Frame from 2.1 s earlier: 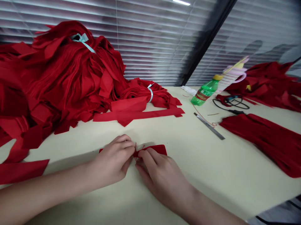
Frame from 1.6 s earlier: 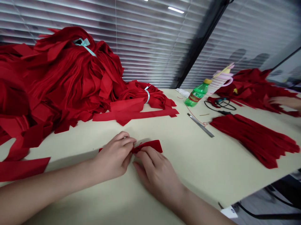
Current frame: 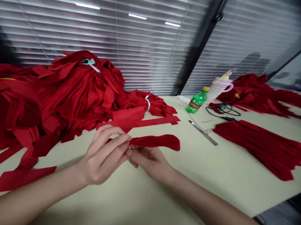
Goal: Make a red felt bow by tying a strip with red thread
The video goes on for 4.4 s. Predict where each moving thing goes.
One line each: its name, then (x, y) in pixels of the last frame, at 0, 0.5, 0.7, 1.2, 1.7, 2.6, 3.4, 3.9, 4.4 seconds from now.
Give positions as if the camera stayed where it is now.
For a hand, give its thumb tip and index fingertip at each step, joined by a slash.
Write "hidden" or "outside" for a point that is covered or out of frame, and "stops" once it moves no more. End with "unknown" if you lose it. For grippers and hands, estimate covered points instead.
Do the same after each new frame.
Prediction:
red felt bow strip: (130, 142) (135, 144) (136, 146) (136, 149) (134, 148) (137, 161) (134, 154) (134, 146) (138, 155)
red thread: (133, 149) (144, 166) (147, 168) (150, 169) (149, 168) (138, 160) (134, 154) (135, 148) (139, 157)
left hand: (126, 146)/(129, 145) (132, 147)/(134, 149) (134, 147)/(133, 148) (138, 146)/(135, 148) (136, 146)/(131, 150) (134, 162)/(131, 168) (130, 157)/(133, 158) (135, 147)/(133, 148) (139, 155)/(133, 157)
right hand: (127, 151)/(128, 155) (139, 154)/(150, 166) (142, 154)/(151, 164) (143, 153)/(154, 160) (143, 153)/(153, 156) (141, 159)/(149, 166) (135, 167)/(134, 177) (135, 161)/(146, 173) (140, 142)/(149, 153)

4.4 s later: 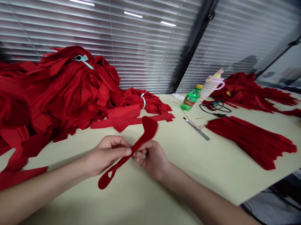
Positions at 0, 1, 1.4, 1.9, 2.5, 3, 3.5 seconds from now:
red felt bow strip: (132, 151) (129, 146) (132, 149) (134, 164) (128, 145) (130, 148) (132, 158)
red thread: (133, 154) (130, 150) (134, 152) (134, 155) (127, 151) (132, 150) (133, 154)
left hand: (132, 151)/(127, 154) (127, 149)/(126, 151) (132, 148)/(128, 152) (129, 166)/(128, 172) (126, 147)/(127, 150) (130, 146)/(129, 150) (130, 160)/(131, 165)
right hand: (134, 139)/(143, 149) (127, 165)/(132, 174) (140, 141)/(148, 147) (132, 147)/(141, 158) (128, 165)/(125, 174) (138, 140)/(146, 145) (133, 148)/(141, 156)

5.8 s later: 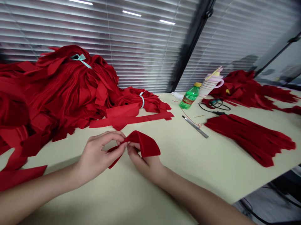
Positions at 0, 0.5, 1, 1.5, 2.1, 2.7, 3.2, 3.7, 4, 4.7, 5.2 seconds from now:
red felt bow strip: (126, 141) (126, 140) (124, 141) (124, 139) (128, 145) (125, 156) (125, 148) (126, 142) (128, 140) (126, 146) (126, 143)
red thread: (128, 143) (128, 143) (124, 145) (127, 143) (130, 148) (126, 153) (126, 149) (128, 145) (131, 142) (130, 137) (127, 143)
left hand: (123, 142)/(124, 143) (124, 141)/(124, 142) (121, 144)/(125, 146) (125, 141)/(123, 138) (130, 145)/(131, 147) (121, 156)/(122, 151) (122, 150)/(118, 150) (127, 139)/(114, 146) (128, 139)/(117, 144) (124, 151)/(119, 152) (124, 145)/(124, 145)
right hand: (129, 148)/(131, 154) (132, 151)/(136, 155) (129, 160)/(135, 163) (132, 151)/(137, 155) (134, 149)/(138, 154) (130, 155)/(134, 160) (129, 151)/(131, 158) (130, 148)/(131, 157) (135, 143)/(133, 152) (136, 132)/(133, 134) (129, 147)/(128, 142)

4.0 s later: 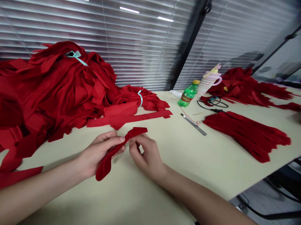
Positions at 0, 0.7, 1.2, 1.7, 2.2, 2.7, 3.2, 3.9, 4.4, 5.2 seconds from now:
red felt bow strip: (126, 139) (124, 145) (124, 142) (124, 148) (124, 152) (124, 149) (124, 148) (123, 150) (125, 149) (128, 141)
red thread: (129, 141) (128, 136) (125, 142) (124, 148) (124, 152) (125, 150) (124, 149) (123, 149) (124, 146) (128, 143)
left hand: (126, 138)/(115, 143) (122, 150)/(116, 152) (122, 144)/(121, 144) (124, 146)/(126, 150) (125, 151)/(121, 157) (128, 153)/(127, 153) (122, 148)/(122, 152) (125, 147)/(119, 154) (123, 137)/(123, 142) (122, 148)/(131, 144)
right hand: (133, 142)/(131, 151) (134, 131)/(131, 133) (127, 146)/(126, 141) (130, 150)/(127, 146) (127, 156)/(125, 152) (128, 153)/(127, 150) (128, 153)/(125, 151) (127, 154)/(124, 152) (127, 151)/(130, 145) (126, 145)/(131, 142)

